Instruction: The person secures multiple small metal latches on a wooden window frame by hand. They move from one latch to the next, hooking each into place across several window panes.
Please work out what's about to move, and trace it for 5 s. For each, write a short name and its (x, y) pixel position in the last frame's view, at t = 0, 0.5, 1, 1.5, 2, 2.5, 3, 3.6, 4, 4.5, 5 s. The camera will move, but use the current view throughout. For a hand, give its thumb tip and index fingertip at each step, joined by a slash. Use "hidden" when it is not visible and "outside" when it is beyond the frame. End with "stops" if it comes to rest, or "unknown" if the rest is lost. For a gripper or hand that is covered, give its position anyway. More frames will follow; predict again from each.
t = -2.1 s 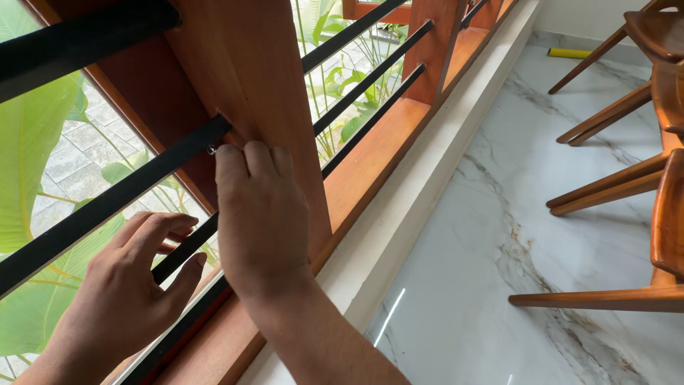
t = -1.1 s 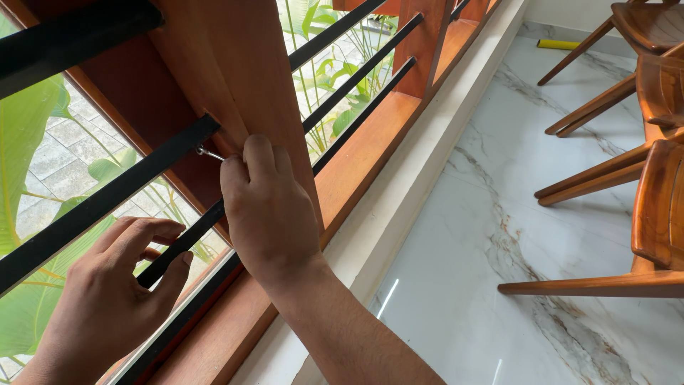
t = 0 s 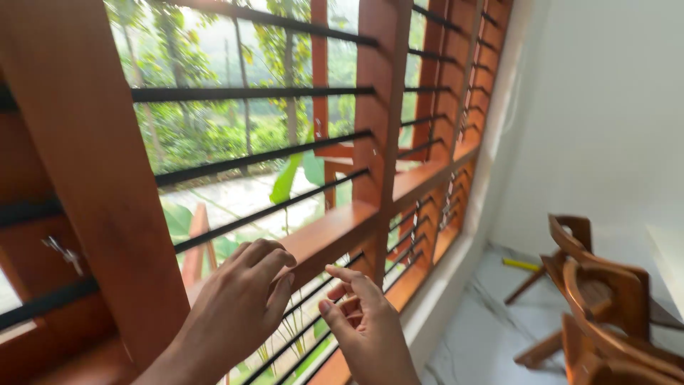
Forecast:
wood-framed glass window shutter: hidden (117, 112) (117, 112) (90, 127) (83, 119) (124, 117) (136, 119) (206, 101) (237, 95) (211, 111) (196, 109)
left hand: (290, 275)/(290, 265) (255, 223)/(247, 232) (261, 215)/(246, 227) (179, 175)/(165, 178) (152, 181)/(143, 186) (164, 175)/(154, 176) (135, 199)/(137, 202) (159, 208)/(132, 216) (224, 181)/(203, 191) (304, 164)/(290, 172) (314, 170)/(299, 177)
right hand: (322, 303)/(326, 264) (295, 217)/(290, 204) (272, 200)/(260, 191) (252, 193)/(239, 185) (250, 199)/(250, 208) (250, 195)/(239, 185) (278, 184)/(281, 162) (304, 183)/(298, 180) (308, 145)/(310, 128) (281, 145)/(293, 128) (278, 110)/(298, 114)

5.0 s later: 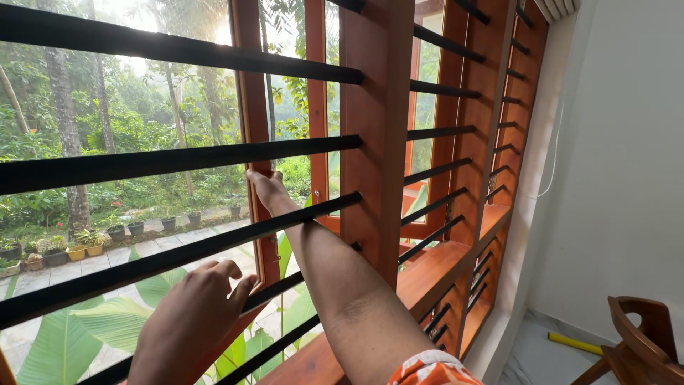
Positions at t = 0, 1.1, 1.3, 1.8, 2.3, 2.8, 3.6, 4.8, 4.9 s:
wood-framed glass window shutter: (128, 171) (191, 176) (190, 182) (210, 179) (198, 180) (202, 176) (184, 179) (217, 189) (219, 187)
small metal hook latch: (277, 258) (277, 258) (277, 258) (277, 258) (277, 258) (313, 242) (303, 244) (338, 300) (344, 303)
left hand: (257, 288)/(236, 292) (246, 270)/(231, 287) (242, 283)/(232, 297) (287, 325)/(281, 310) (291, 327)/(279, 325) (289, 328)/(278, 323) (285, 330)/(280, 322) (286, 309)/(282, 279) (279, 310)/(273, 273)
right hand: (246, 170)/(281, 170) (285, 223)/(299, 199) (289, 243)/(307, 238) (303, 277)/(306, 264) (291, 257)/(312, 247) (297, 247)/(306, 244) (299, 244)/(303, 246) (340, 274)/(335, 264) (346, 274)/(341, 266)

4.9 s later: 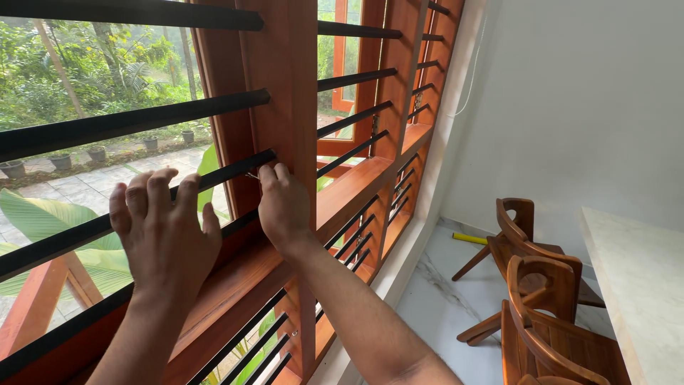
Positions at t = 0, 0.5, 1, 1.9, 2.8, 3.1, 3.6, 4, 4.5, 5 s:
wood-framed glass window shutter: (107, 91) (136, 93) stops
small metal hook latch: (252, 175) (253, 175) (257, 177) (263, 176) hidden hidden hidden hidden hidden (257, 194)
left hand: (203, 213)/(190, 178) (197, 214)/(189, 180) (190, 214)/(192, 181) (181, 208)/(195, 177) (268, 194)/(271, 181) (264, 193)/(269, 183) (262, 192)/(269, 183) (263, 190)/(268, 185) (267, 196)/(271, 187) (351, 185)/(351, 164)
right hand: (268, 181)/(262, 175) (269, 180)/(262, 170) (275, 180)/(267, 168) (280, 184)/(272, 170) (277, 187)/(275, 180) (276, 190)/(272, 182) (271, 193)/(269, 180) (271, 194)/(271, 181) (280, 199)/(277, 189) (335, 162)/(327, 160)

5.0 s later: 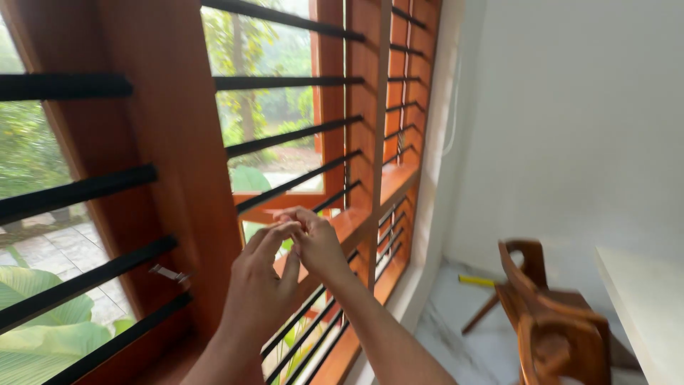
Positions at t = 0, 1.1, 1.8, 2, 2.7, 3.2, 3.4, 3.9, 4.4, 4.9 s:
wood-framed glass window shutter: (280, 96) (280, 96) (280, 96) (280, 96) (201, 109) (185, 123) (184, 120) (154, 121) (148, 121) (175, 124)
left hand: (294, 250)/(293, 225) (243, 228)/(228, 219) (183, 230)/(161, 236) (237, 155)/(233, 152) (249, 164)/(249, 158) (255, 180)/(259, 159) (262, 179)/(267, 160) (184, 239)/(181, 228) (198, 238)/(186, 235) (238, 223)/(219, 233)
right hand: (285, 219)/(278, 216) (279, 206)/(263, 202) (238, 218)/(238, 224) (254, 209)/(255, 214) (249, 209)/(245, 197) (241, 225)/(229, 222) (237, 225)/(223, 218) (219, 217)/(207, 203) (212, 228)/(215, 228) (224, 200)/(223, 191)

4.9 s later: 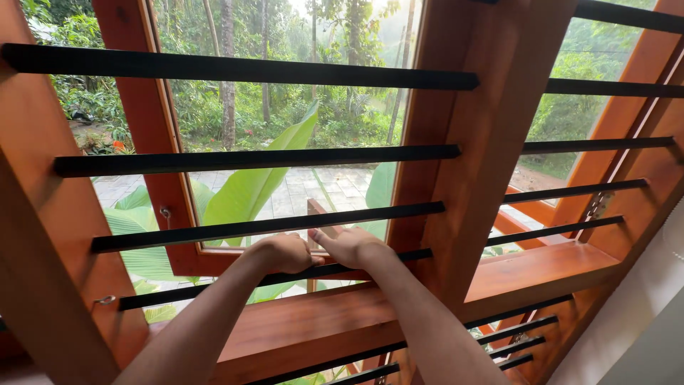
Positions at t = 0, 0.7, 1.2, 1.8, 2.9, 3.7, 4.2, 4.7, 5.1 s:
small metal hook latch: (166, 217) (166, 217) (166, 217) (107, 254) (51, 255) (41, 258) (49, 262) (52, 270) hidden
left hand: (323, 261)/(304, 258) (226, 281)/(217, 262) (110, 295)/(30, 299) (118, 281)/(15, 251) (119, 270)/(20, 242) (114, 268)/(24, 241) (117, 266)/(23, 241) (116, 260)/(27, 241) (209, 288)/(178, 259)
right hand: (309, 233)/(324, 214) (315, 246)/(348, 266) (140, 264)/(174, 245) (166, 247)/(169, 239) (123, 245)/(122, 233) (115, 251)/(112, 241) (118, 255)/(118, 246) (119, 264)/(113, 255) (265, 235)/(263, 207)

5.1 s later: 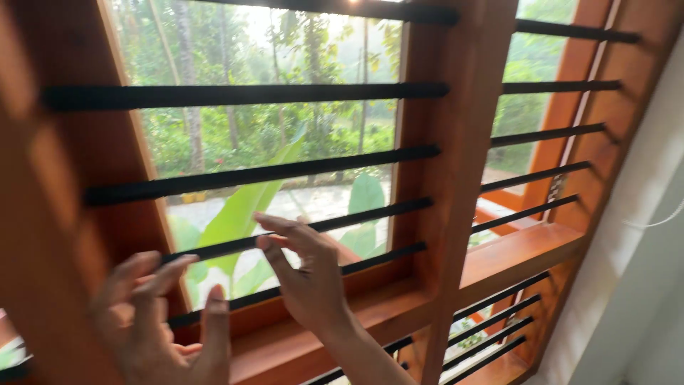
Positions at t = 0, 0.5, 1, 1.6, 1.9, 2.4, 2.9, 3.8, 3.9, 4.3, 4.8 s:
wood-framed glass window shutter: (540, 102) (540, 102) (540, 102) (539, 97) (556, 103) (556, 105) (523, 109) (477, 110) (475, 109) (478, 113) (479, 118)
left hand: (216, 291)/(187, 267) (482, 235)/(490, 217) (522, 215)/(510, 200) (551, 195)/(512, 170) (549, 194)/(516, 169) (539, 188)/(518, 174) (532, 192)/(511, 180) (431, 237)/(413, 229) (421, 243)/(403, 235) (422, 253)/(407, 246) (450, 246)/(440, 241)
right hand: (262, 239)/(257, 216) (512, 191)/(499, 180) (548, 196)/(542, 195) (529, 215)/(526, 224) (527, 224)/(527, 212) (531, 223)/(533, 189) (525, 225)/(520, 204) (445, 227)/(450, 227) (452, 228)/(449, 227) (452, 227)/(450, 214) (449, 208)/(449, 189)

